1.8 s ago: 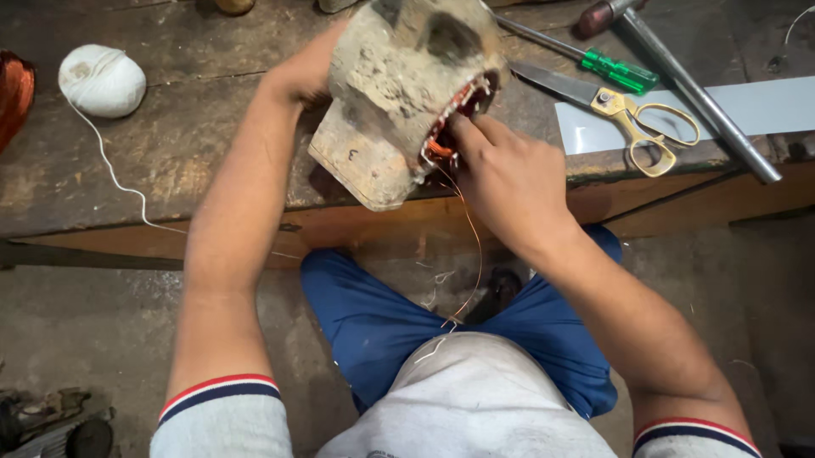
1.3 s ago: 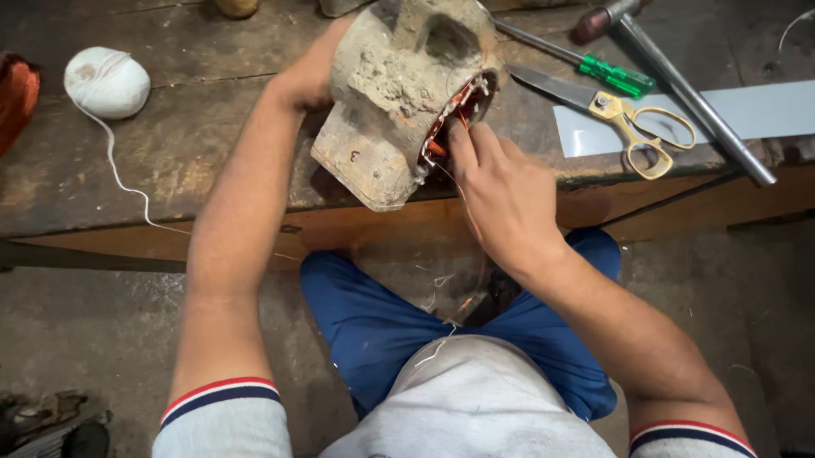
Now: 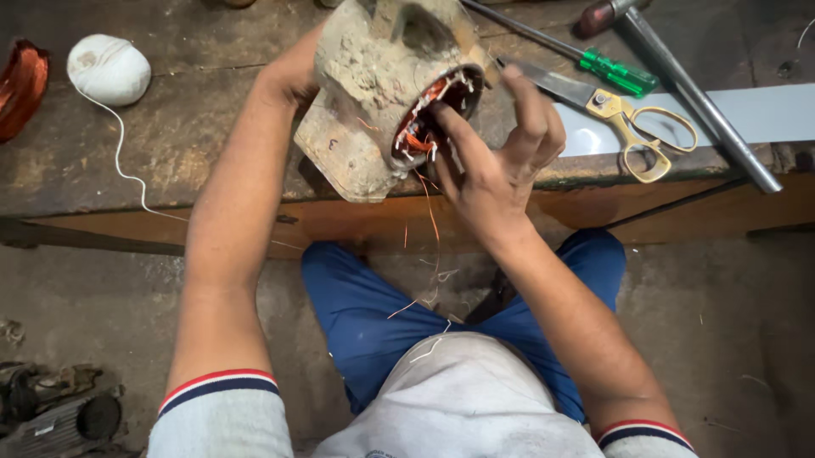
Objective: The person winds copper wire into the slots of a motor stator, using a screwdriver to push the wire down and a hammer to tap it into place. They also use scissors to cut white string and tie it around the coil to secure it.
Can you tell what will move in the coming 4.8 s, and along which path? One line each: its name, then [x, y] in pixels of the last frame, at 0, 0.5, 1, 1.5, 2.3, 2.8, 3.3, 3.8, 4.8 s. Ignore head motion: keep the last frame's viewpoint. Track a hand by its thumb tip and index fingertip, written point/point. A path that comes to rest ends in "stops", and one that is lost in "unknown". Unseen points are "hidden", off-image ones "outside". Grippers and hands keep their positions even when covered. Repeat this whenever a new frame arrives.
left hand: [372, 77]/[387, 19] [384, 62]/[394, 36] [379, 54]/[394, 28] [373, 32]/[391, 24] [384, 72]/[397, 30] [372, 38]/[388, 33] [378, 46]/[391, 25] [377, 38]/[389, 10] [385, 48]/[398, 19]
right hand: [443, 139]/[442, 113] [445, 132]/[445, 118] [446, 129]/[441, 117] [451, 134]/[452, 115] [463, 139]/[447, 125] [456, 138]/[445, 119] [445, 166]/[445, 131] [442, 144]/[438, 120] [445, 148]/[438, 124]

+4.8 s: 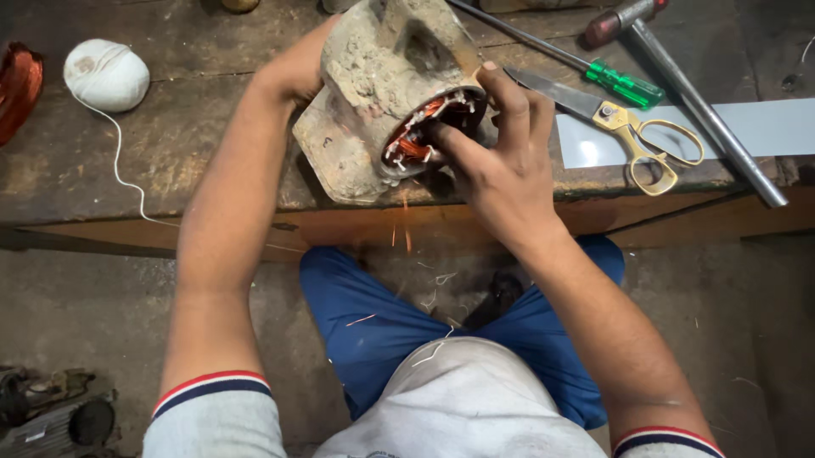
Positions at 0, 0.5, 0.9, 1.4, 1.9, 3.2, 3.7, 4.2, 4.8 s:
gold-handled scissors: [616, 120] [616, 120] [616, 120] [616, 120] [625, 132] [579, 216] [594, 195] [641, 136] [642, 136]
long white insulation paper strip: [719, 130] [719, 130] [719, 130] [719, 130] [719, 130] [740, 145] [728, 141] [730, 128] [730, 128]
small white insulation paper piece: hidden hidden hidden hidden hidden hidden [572, 130] [531, 169] [491, 285]
left hand: [383, 52]/[396, 22] [388, 62]/[400, 39] [388, 57]/[400, 11] [383, 67]/[396, 34] [366, 240]/[359, 232] [572, 154]/[577, 101] [568, 145]/[573, 88] [522, 194]/[524, 163] [474, 295]/[471, 276]
right hand: [446, 155]/[439, 132] [452, 156]/[442, 133] [442, 159]/[444, 132] [436, 166]/[452, 142] [616, 197]/[633, 166] [570, 264]/[563, 267] [587, 254]/[591, 267] [655, 186]/[674, 161] [512, 274]/[513, 265]

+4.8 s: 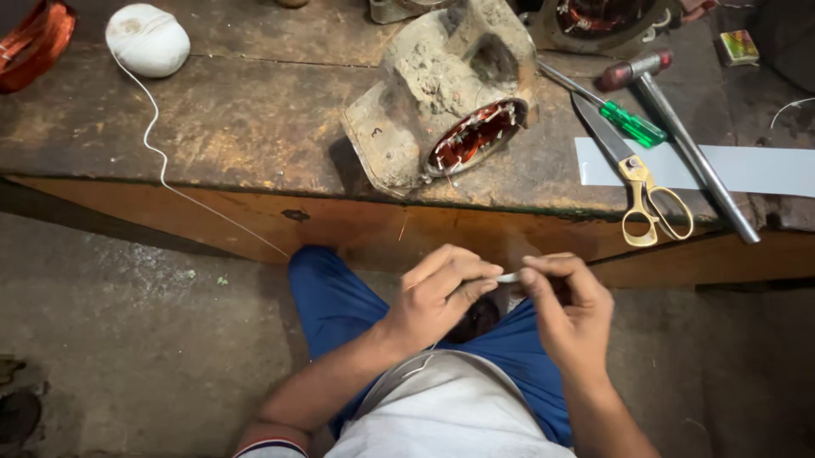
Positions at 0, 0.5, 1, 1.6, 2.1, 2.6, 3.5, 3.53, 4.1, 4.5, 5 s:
small white insulation paper piece: [507, 277] hidden hidden [498, 300] [510, 289] [518, 262] [481, 137] [481, 133] [481, 134] [480, 135] hidden
left hand: [493, 283]/[493, 264] [438, 308]/[450, 282] [447, 307]/[456, 283] [499, 324]/[502, 299] [488, 276]/[489, 267] [483, 233]/[496, 228] [463, 176]/[475, 161] [464, 176]/[475, 162] [464, 178]/[471, 168] [465, 179]/[470, 169] [459, 185]/[469, 176]
right hand: [523, 272]/[526, 263] [526, 250]/[513, 226] [547, 201]/[540, 181] [514, 301]/[516, 292] [501, 293]/[513, 275] [510, 259]/[519, 246] [491, 153]/[495, 141] [491, 153]/[495, 141] [491, 151]/[496, 137] [489, 156]/[492, 138] [491, 149]/[482, 130]

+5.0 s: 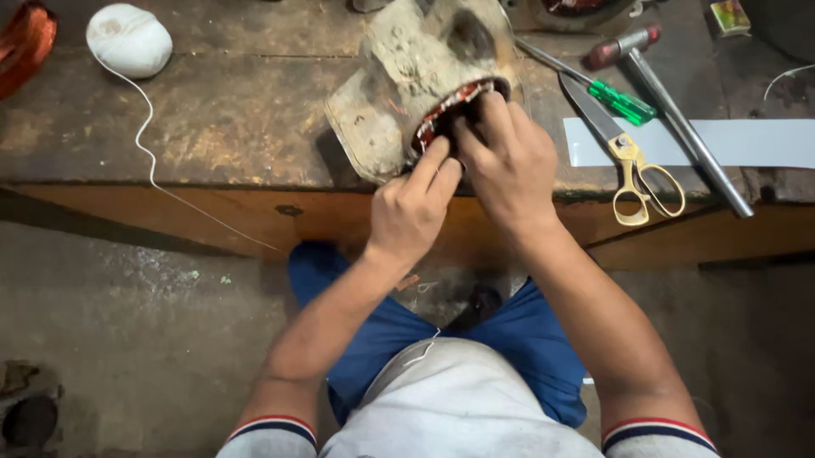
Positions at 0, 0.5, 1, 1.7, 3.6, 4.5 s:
motor stator housing with copper windings: [420, 84] [424, 84] [427, 94] [438, 90] [476, 89] [460, 84]
left hand: [442, 174]/[451, 164] [434, 173]/[450, 164] [402, 202]/[416, 179] [444, 147]/[417, 128] [467, 12]/[441, 2] [462, 166]/[461, 161]
right hand: [471, 137]/[460, 117] [470, 131]/[464, 118] [471, 172]/[470, 136] [440, 141]/[479, 145] [541, 138]/[561, 95] [524, 146]/[507, 120]

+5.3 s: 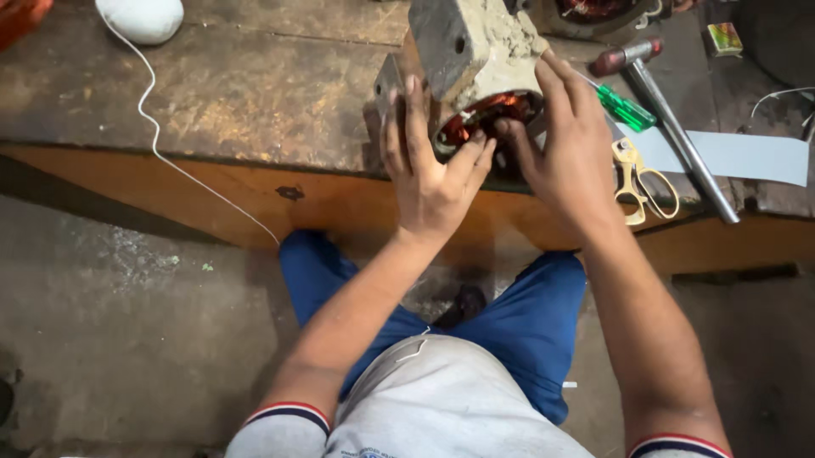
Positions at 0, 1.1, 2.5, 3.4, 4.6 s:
white string trailing from a ball: [155, 151] [155, 151] [155, 151] [358, 198] [332, 223]
left hand: [488, 139]/[478, 131] [474, 128]/[462, 109] [484, 112]/[470, 105] [401, 257]/[398, 248] [237, 207]/[224, 214]
right hand: [507, 125]/[544, 64] [510, 123]/[543, 61] [531, 111]/[539, 58] [418, 266]/[399, 230] [614, 198]/[612, 177]

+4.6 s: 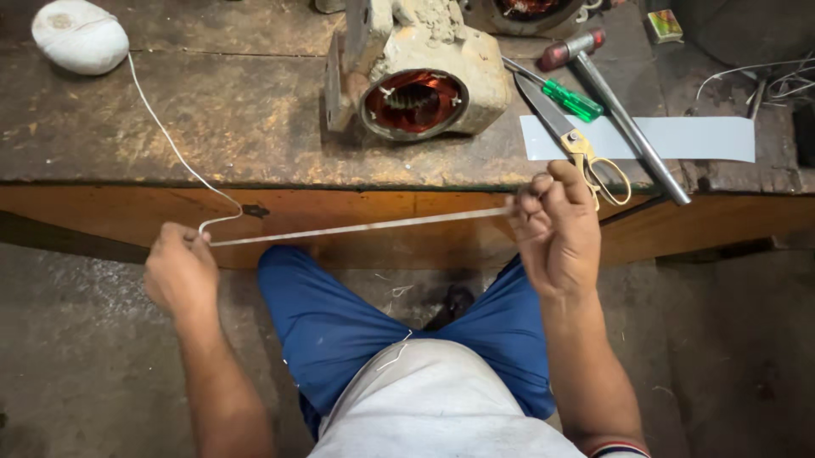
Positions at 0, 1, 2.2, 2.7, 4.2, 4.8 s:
white string trailing from a ball: [293, 235] [276, 255] [285, 238] [290, 232] [270, 239] [259, 236]
left hand: [203, 231]/[190, 239] [426, 205]/[426, 203] [446, 223]/[445, 211] [398, 137]/[403, 131] [424, 179]/[438, 165] [410, 135]/[415, 113]
right hand: [556, 184]/[552, 164] [455, 216]/[449, 197] [463, 216]/[460, 193] [475, 175]/[483, 159] [443, 234]/[434, 232] [439, 150]/[454, 150]

